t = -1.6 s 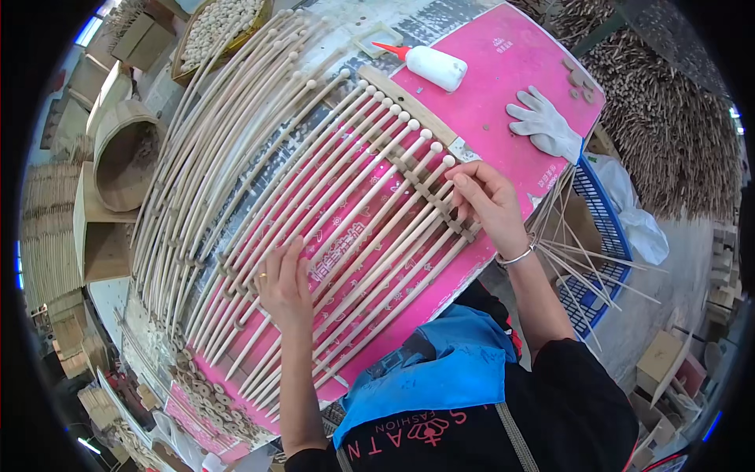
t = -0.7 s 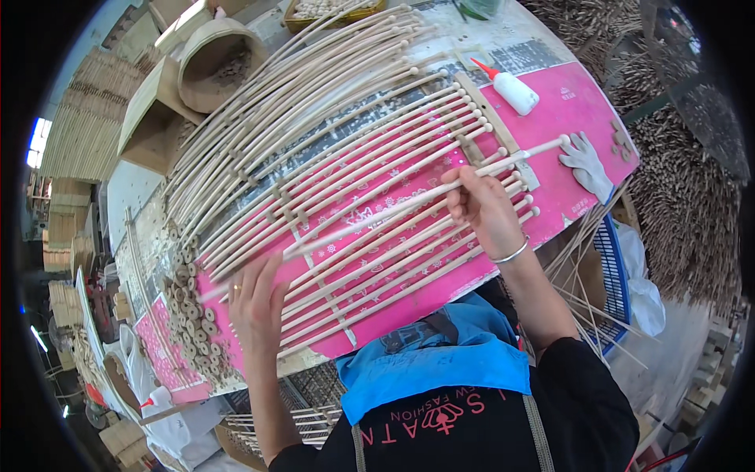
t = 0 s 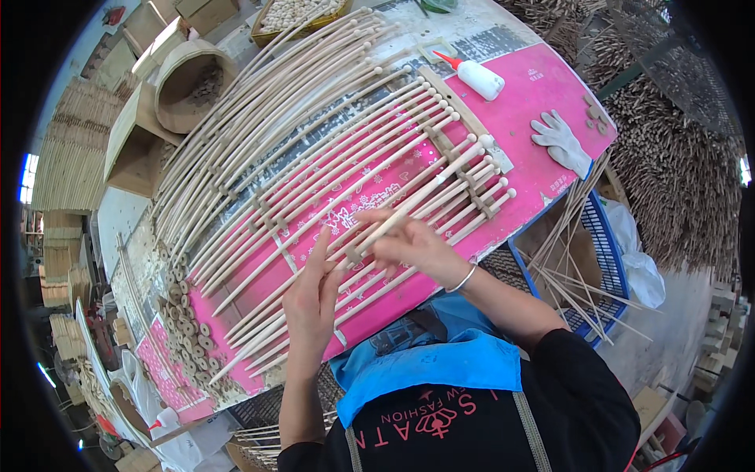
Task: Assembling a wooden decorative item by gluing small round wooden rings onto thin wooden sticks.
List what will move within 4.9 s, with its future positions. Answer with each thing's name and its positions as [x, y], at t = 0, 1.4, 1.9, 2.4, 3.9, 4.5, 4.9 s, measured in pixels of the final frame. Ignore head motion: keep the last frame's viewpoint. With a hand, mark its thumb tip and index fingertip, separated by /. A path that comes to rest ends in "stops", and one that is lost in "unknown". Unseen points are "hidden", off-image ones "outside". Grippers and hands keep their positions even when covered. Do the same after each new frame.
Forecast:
ball-tipped wooden stick: [352, 256] [358, 249] [353, 212] [336, 209] stops
ball-tipped wooden stick: hidden hidden [344, 191] [344, 191] [351, 228] [349, 249] [334, 253]
small wooden ring: [354, 255] [420, 195] [448, 141] [448, 141] hidden hidden hidden
small wooden ring: hidden hidden hidden hidden [278, 293] [341, 254] [385, 200]
left hand: [340, 273]/[324, 230] [321, 285]/[321, 264] [353, 212]/[355, 199] [350, 212]/[350, 194] [283, 302]/[275, 288] [327, 271]/[319, 240] [303, 287]/[297, 263]
right hand: [374, 236]/[357, 227] [429, 199]/[423, 208] [477, 182]/[461, 184] [463, 185]/[450, 186] [392, 186]/[375, 197] [350, 253]/[335, 239] [393, 198]/[376, 194]

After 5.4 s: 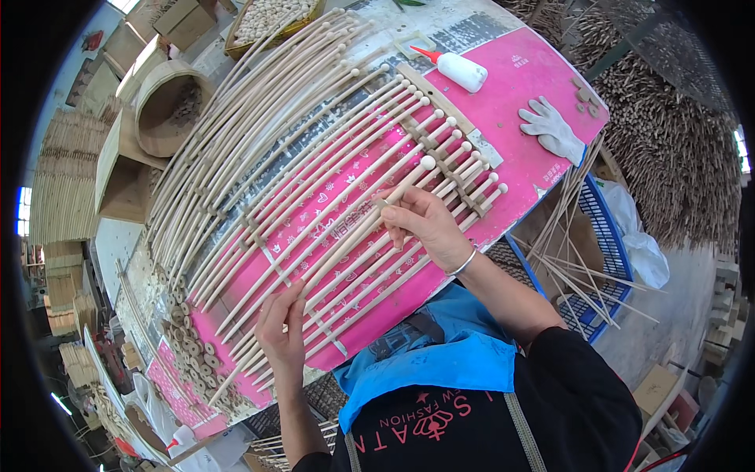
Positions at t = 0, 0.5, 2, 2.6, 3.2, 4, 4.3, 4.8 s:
ball-tipped wooden stick: [328, 267] [333, 260] [349, 215] [351, 214] [343, 219] hidden hidden hidden
ball-tipped wooden stick: hidden hidden [312, 185] [312, 185] [312, 185] [311, 254] [318, 262] [320, 267]
small wooden ring: [381, 205] [394, 199] [437, 139] hidden hidden hidden hidden hidden
small wooden ring: hidden hidden hidden hidden hidden [256, 301] [314, 264] [334, 238]
left hand: [299, 299]/[298, 283] [301, 292]/[300, 276] [345, 228]/[345, 213] [343, 230]/[345, 215] [290, 224]/[286, 208] [270, 305]/[254, 282] [318, 277]/[302, 249] [305, 292]/[286, 262]
right hand: [386, 208]/[374, 202] [393, 198]/[390, 205] [465, 173]/[458, 158] [435, 163]/[427, 146] [458, 179]/[454, 161] [382, 174]/[365, 192] [324, 241]/[315, 252] [339, 241]/[325, 231]

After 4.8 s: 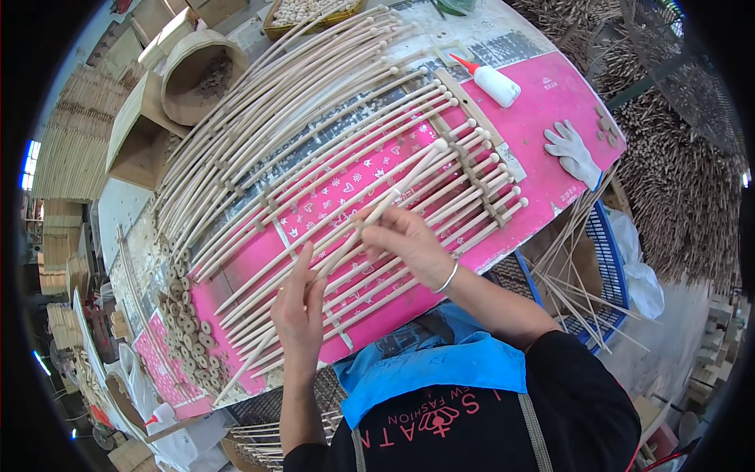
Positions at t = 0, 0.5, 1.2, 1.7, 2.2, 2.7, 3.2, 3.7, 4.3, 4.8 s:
ball-tipped wooden stick: [336, 257] [330, 265] [334, 249] [332, 192] [336, 197] [336, 197] [336, 197] hidden hidden hidden
ball-tipped wooden stick: hidden hidden hidden [318, 179] [318, 179] [318, 179] [343, 228] [336, 249] [344, 258] [341, 263]
small wooden ring: [361, 228] [388, 203] [402, 185] [444, 118] [444, 118] hidden hidden hidden hidden hidden
small wooden ring: hidden hidden hidden hidden hidden hidden hidden [347, 243] [389, 217] [409, 208]
left hand: [321, 280]/[307, 246] [308, 291]/[304, 269] [314, 270]/[315, 254] [352, 179]/[356, 169] [350, 179]/[352, 160] [318, 191]/[330, 170] [267, 300]/[257, 273] [345, 277]/[328, 229] [314, 294]/[299, 256] [308, 298]/[305, 270]
right hand: [365, 231]/[351, 220] [387, 205]/[375, 194] [405, 192]/[403, 196] [434, 188]/[421, 186] [433, 186]/[415, 185] [401, 198]/[384, 196] [398, 179]/[382, 198] [353, 233]/[342, 252] [384, 228]/[370, 219] [409, 215]/[394, 198]

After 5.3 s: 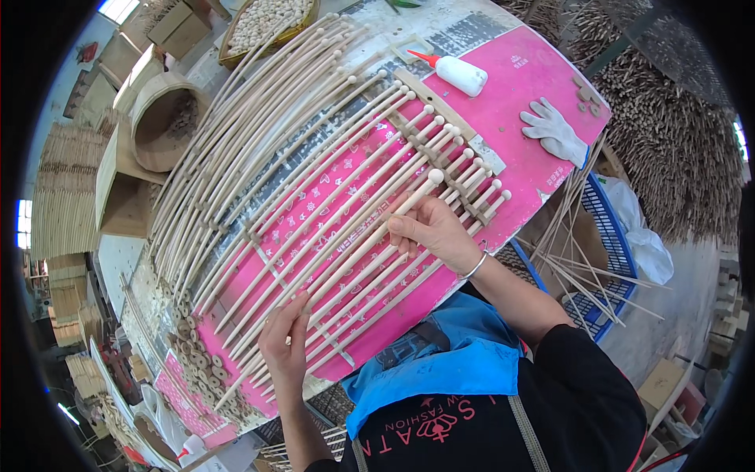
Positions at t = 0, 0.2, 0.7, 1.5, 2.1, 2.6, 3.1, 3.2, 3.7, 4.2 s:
ball-tipped wooden stick: [333, 280] [334, 274] [325, 230] [328, 214] [327, 216] [332, 211] [332, 213] [332, 213] hidden hidden
ball-tipped wooden stick: hidden hidden [296, 187] [296, 187] [296, 187] [296, 187] [296, 187] [296, 187] [305, 245] [312, 289]
small wooden ring: [390, 219] [396, 209] [407, 144] hidden hidden hidden hidden hidden hidden hidden
small wooden ring: hidden hidden hidden hidden hidden hidden hidden hidden [268, 276] [308, 297]
left hand: [306, 314]/[302, 296] [306, 304]/[304, 289] [317, 237]/[319, 222] [323, 216]/[327, 201] [324, 217]/[327, 201] [328, 218]/[329, 202] [275, 231]/[274, 213] [275, 229]/[275, 215] [268, 287]/[266, 271] [312, 308]/[288, 276]
right hand: [389, 219]/[383, 222] [390, 207]/[390, 220] [454, 159]/[441, 168] [419, 138]/[409, 121] [417, 144]/[405, 129] [419, 142]/[408, 129] [473, 137]/[464, 129] [465, 148]/[456, 141] [348, 197]/[335, 209] [317, 269]/[310, 281]

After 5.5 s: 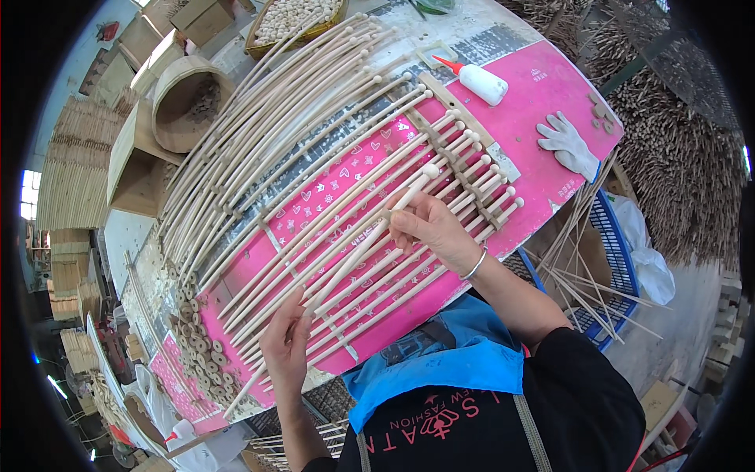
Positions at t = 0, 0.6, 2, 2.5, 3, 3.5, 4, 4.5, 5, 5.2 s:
ball-tipped wooden stick: [333, 283] [313, 230] [333, 181] [334, 183] [307, 202] [307, 202] hidden hidden hidden hidden
ball-tipped wooden stick: [300, 186] [300, 186] [300, 186] [300, 186] [300, 186] [300, 186] [308, 219] [319, 259] [319, 277] [316, 284]
small wooden ring: [388, 215] [389, 158] [417, 126] [416, 127] hidden hidden hidden hidden hidden hidden
small wooden ring: hidden hidden hidden hidden hidden hidden [236, 287] [331, 248] [364, 218] [368, 216]
left hand: [306, 318]/[298, 292] [299, 242]/[301, 227] [338, 185]/[341, 174] [338, 188]/[341, 177] [265, 232]/[261, 215] [269, 236]/[262, 222] [249, 295]/[240, 285] [318, 268]/[308, 246] [304, 299]/[302, 285] [300, 306]/[298, 292]
right hand: [390, 219]/[377, 212] [402, 216]/[393, 218] [420, 126]/[412, 120] [422, 129]/[416, 125] [424, 130]/[414, 118] [399, 194]/[389, 185] [363, 180]/[350, 188] [343, 238]/[332, 241] [362, 229]/[348, 215] [369, 225]/[355, 209]

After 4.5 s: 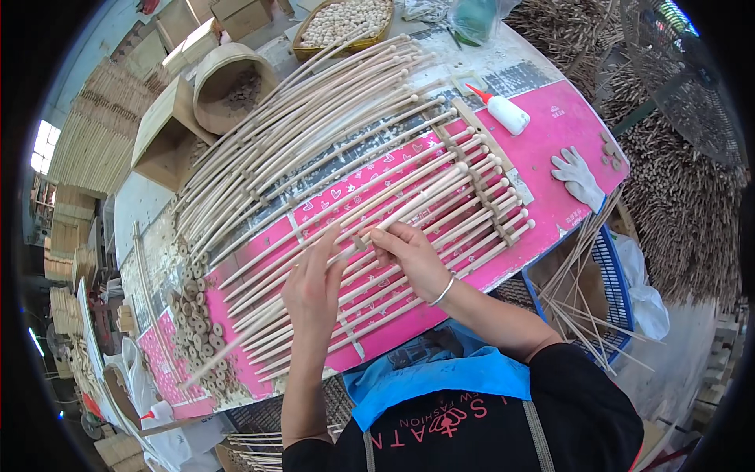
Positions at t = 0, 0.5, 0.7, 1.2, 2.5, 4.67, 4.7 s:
ball-tipped wooden stick: [342, 254] [339, 271] [336, 277] [336, 275] [350, 199] hidden hidden
ball-tipped wooden stick: [321, 181] [321, 181] [321, 181] [321, 181] [321, 181] [358, 274] [358, 275]
small wooden ring: [359, 242] [393, 219] [398, 217] [404, 215] [456, 135] hidden hidden
left hand: [345, 258]/[340, 236] [325, 286]/[327, 273] [320, 294]/[321, 279] [322, 288]/[322, 274] [370, 177]/[372, 169] [354, 287]/[350, 256] [354, 288]/[350, 256]
right hand: [371, 235]/[359, 237] [392, 228]/[379, 215] [400, 223]/[387, 208] [409, 218]/[395, 212] [437, 200]/[422, 199] [368, 272]/[355, 257] [368, 274]/[354, 259]

